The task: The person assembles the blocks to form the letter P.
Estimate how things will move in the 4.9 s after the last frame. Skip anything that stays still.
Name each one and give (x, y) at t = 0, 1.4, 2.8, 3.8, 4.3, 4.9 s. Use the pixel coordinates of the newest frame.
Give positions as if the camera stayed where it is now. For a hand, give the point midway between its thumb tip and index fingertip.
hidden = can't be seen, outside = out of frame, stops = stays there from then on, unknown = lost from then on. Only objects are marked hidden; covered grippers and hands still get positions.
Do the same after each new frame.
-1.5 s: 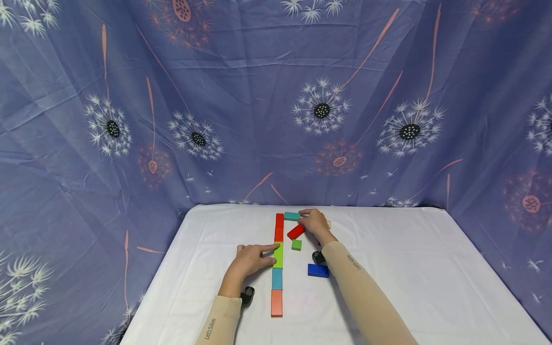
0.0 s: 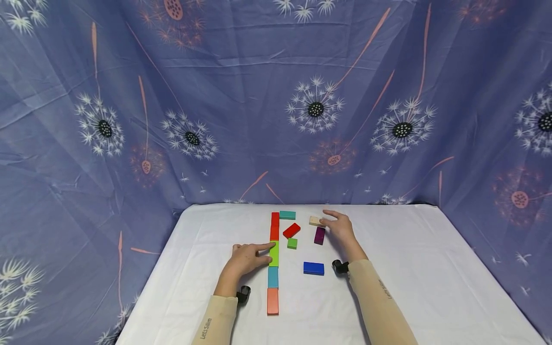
cream wooden block: (317, 221) (317, 222) (305, 219) stops
right hand: (324, 217) (326, 225) (314, 220) (311, 219) (312, 217) (319, 224)

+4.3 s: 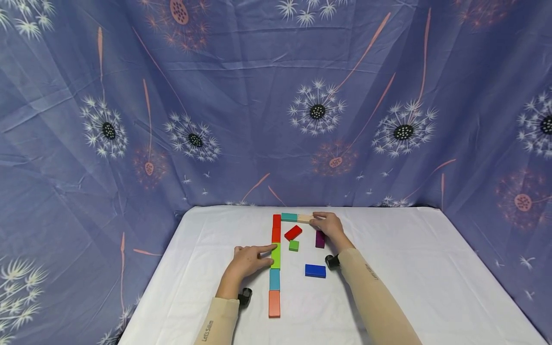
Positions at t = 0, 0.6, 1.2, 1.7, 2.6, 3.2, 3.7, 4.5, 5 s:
purple block: (320, 240) (320, 240) (321, 238) (320, 238) (319, 230) stops
right hand: (313, 219) (321, 226) (321, 240) (322, 242) (322, 233) (321, 230) (321, 228) stops

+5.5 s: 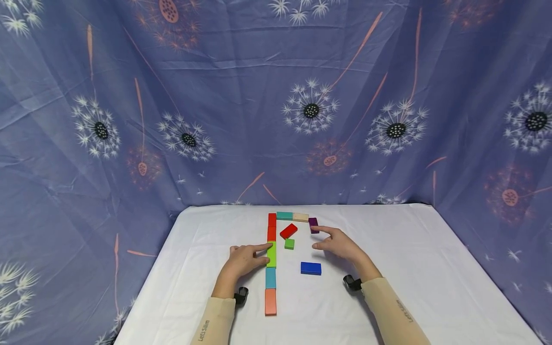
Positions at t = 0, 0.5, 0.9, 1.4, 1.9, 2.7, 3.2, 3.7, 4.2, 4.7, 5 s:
right hand: (313, 239) (303, 244) (296, 245) (292, 246) (292, 248) (285, 252) (285, 249) (292, 232) (288, 232) (292, 238) (295, 241)

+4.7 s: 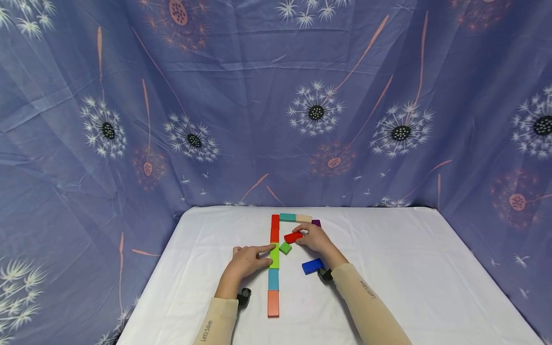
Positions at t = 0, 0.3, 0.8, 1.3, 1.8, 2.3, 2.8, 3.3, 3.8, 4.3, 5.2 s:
short red block: (293, 238) (297, 240) (307, 246) (314, 246) (316, 245) stops
right hand: (295, 239) (298, 242) (309, 248) (317, 248) (320, 245) (321, 244) (321, 243) (321, 242) (319, 240) (319, 258) (320, 266)

